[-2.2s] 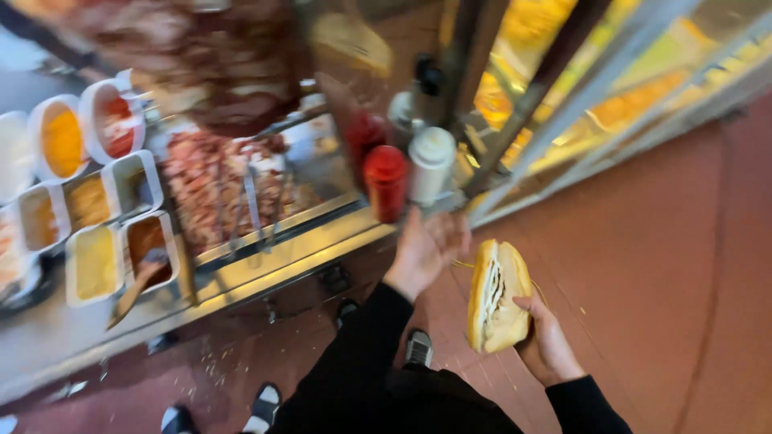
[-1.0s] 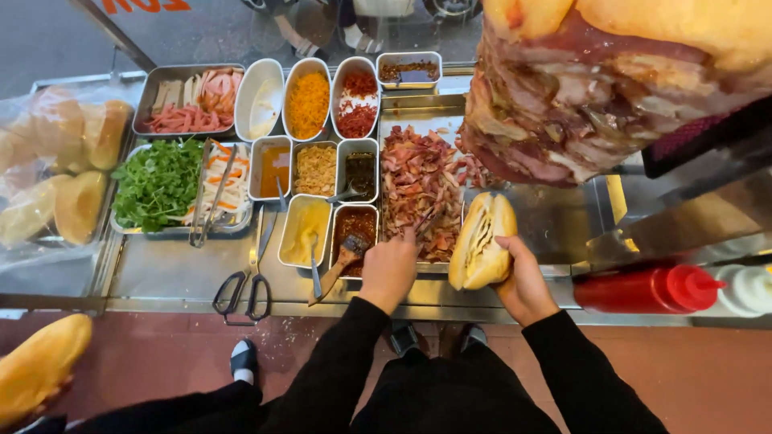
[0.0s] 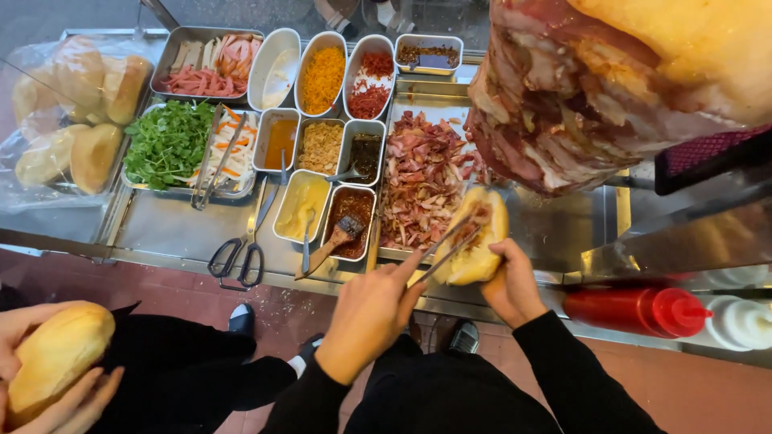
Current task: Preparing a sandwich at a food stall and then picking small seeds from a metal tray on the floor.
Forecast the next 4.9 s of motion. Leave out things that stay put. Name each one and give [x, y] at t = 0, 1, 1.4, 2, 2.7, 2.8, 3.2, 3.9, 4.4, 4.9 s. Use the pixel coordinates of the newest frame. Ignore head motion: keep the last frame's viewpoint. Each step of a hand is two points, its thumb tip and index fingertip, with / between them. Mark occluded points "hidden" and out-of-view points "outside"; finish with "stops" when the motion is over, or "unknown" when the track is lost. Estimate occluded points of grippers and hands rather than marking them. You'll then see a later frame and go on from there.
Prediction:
split baguette roll: [472, 236] [493, 242] [484, 235] [483, 235] [470, 224] [477, 228] [477, 239] [482, 249] [482, 248] [483, 242]
slim metal tongs: [446, 247] [421, 202] [411, 220] [418, 230] [433, 255] [433, 263] [410, 226] [413, 222] [414, 244] [401, 257]
left hand: [419, 282]/[418, 250] [402, 225]/[404, 208] [395, 249]/[397, 230] [401, 264]/[401, 241] [412, 295]/[410, 258] [408, 303]/[407, 266] [382, 261]/[381, 233] [389, 253]/[393, 235] [392, 278]/[395, 253] [399, 279]/[394, 247]
right hand: [490, 245]/[479, 226] [507, 245]/[497, 231] [497, 238]/[489, 226] [495, 237]/[490, 225] [486, 243]/[475, 215] [492, 245]/[483, 218] [493, 252]/[483, 231] [497, 265]/[495, 236] [495, 262]/[497, 236] [496, 255]/[502, 231]

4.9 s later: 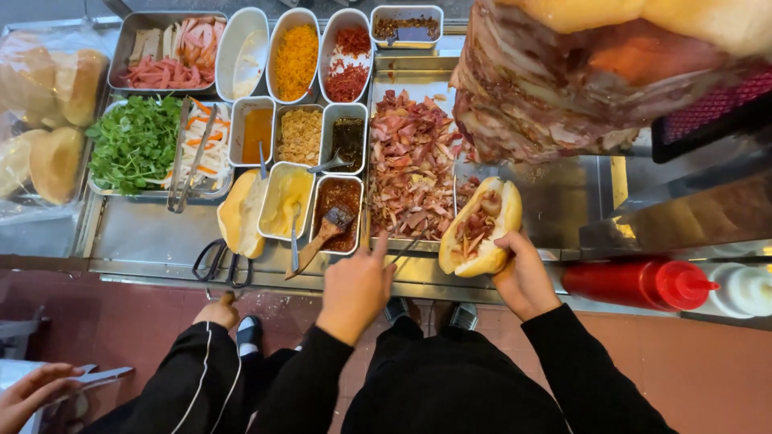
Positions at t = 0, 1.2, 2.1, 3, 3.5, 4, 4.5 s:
split baguette roll: [480, 227] [461, 242] [490, 245] [488, 234] [478, 231] [476, 232] [469, 222]
slim metal tongs: [396, 250] [439, 262] [427, 225] [403, 217] [394, 223] [405, 206] [418, 253]
left hand: [395, 272]/[388, 239] [435, 294]/[431, 256] [405, 254]/[409, 226] [390, 247]/[389, 229] [379, 256]/[380, 234] [395, 239]/[390, 214] [382, 280]/[395, 250]
right hand: [494, 240]/[499, 213] [480, 264]/[473, 224] [506, 264]/[506, 228] [503, 252]/[502, 218] [494, 243]/[488, 216] [491, 247]/[489, 215] [484, 236]/[475, 211]

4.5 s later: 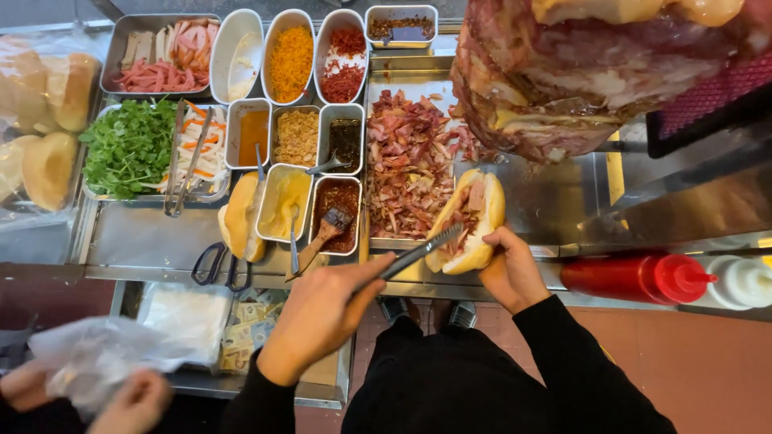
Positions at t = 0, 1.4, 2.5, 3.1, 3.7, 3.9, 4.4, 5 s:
split baguette roll: [467, 222] [537, 301] outside outside outside outside outside outside
slim metal tongs: [417, 253] [414, 196] stops
large slotted metal tongs: [460, 200] [460, 200] outside outside outside outside outside outside
left hand: [382, 281]/[395, 252] [410, 221]/[394, 200] outside outside outside outside outside outside
right hand: [482, 235]/[473, 210] [572, 269]/[508, 267] outside outside outside outside outside outside

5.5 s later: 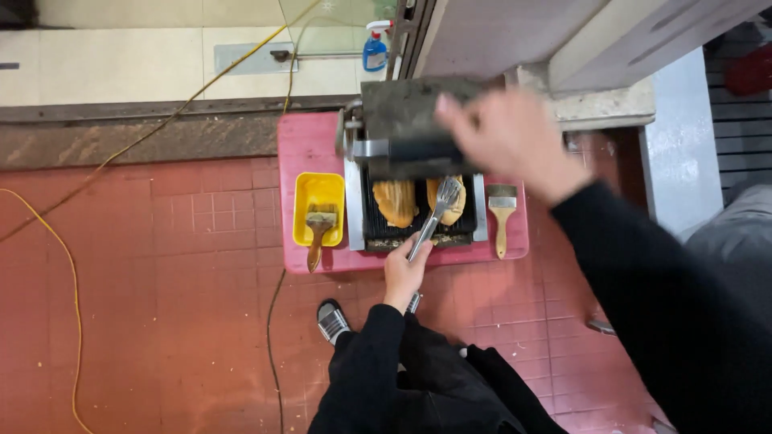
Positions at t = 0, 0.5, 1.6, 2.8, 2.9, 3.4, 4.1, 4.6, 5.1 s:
large slotted metal tongs: [433, 219] [420, 249] [291, 262] outside outside outside outside stops
sandwich press lid: [422, 123] [424, 172] [423, 175] hidden hidden hidden hidden hidden hidden
left hand: [430, 243]/[423, 235] [425, 253]/[424, 251] [297, 302]/[288, 294] outside outside outside outside outside outside
right hand: [438, 106]/[486, 155] [423, 247]/[440, 253] [441, 246]/[445, 261] outside outside outside outside outside outside

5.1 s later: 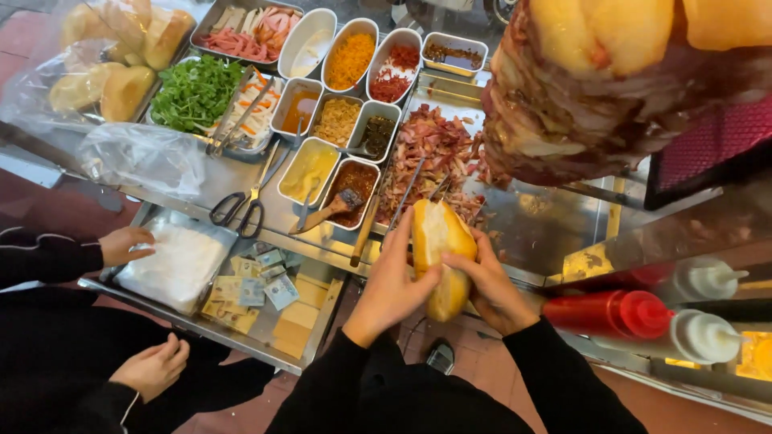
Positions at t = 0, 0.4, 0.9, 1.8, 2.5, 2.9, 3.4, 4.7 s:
split baguette roll: [443, 258] [420, 212] [414, 162] [405, 155] [403, 158] [423, 225] outside outside
white squeeze bottle: [688, 338] [688, 338] [688, 338] [688, 338] [688, 338] [688, 338] [688, 338] outside
small metal sauce ladle: hidden hidden [354, 135] [369, 121] [344, 119] [360, 145] stops
left hand: [440, 271]/[412, 205] [404, 210]/[391, 162] [354, 141]/[349, 129] [341, 134]/[350, 129] [333, 138]/[340, 130] [354, 165]/[345, 146] [617, 399]/[624, 410] outside
right hand: [441, 252]/[456, 225] [424, 209]/[435, 185] [412, 151]/[446, 145] [407, 147]/[434, 141] [407, 156]/[424, 144] [433, 234]/[451, 203] outside outside

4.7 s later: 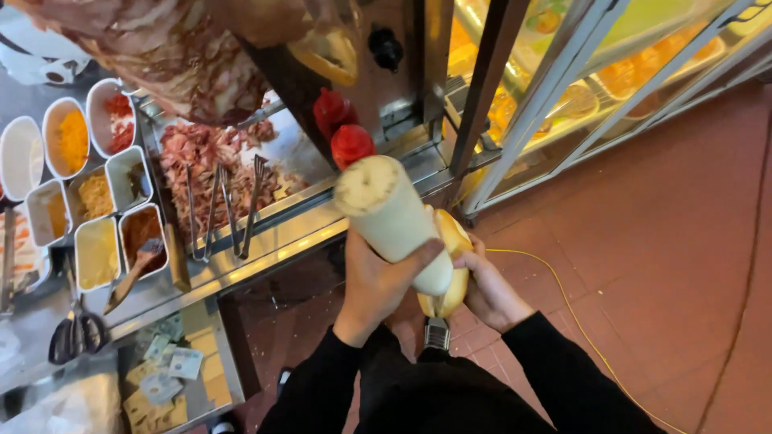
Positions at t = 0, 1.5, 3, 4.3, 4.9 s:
split baguette roll: [450, 265] [494, 286] [289, 213] [261, 181] [225, 187]
slim metal tongs: [203, 210] [203, 210] [203, 210] [206, 201] [177, 196]
large slotted metal tongs: [242, 207] [242, 207] [263, 163] hidden [262, 163]
white squeeze bottle: [393, 223] [423, 213] [347, 120] stops
left hand: [446, 245]/[399, 195] [401, 195]/[425, 188] [302, 193]/[265, 173] [207, 229]/[205, 216] [183, 234]/[160, 204]
right hand: [453, 262]/[461, 233] [510, 296]/[510, 270] [293, 212]/[294, 198] [251, 173]/[287, 154] [230, 188]/[235, 172]

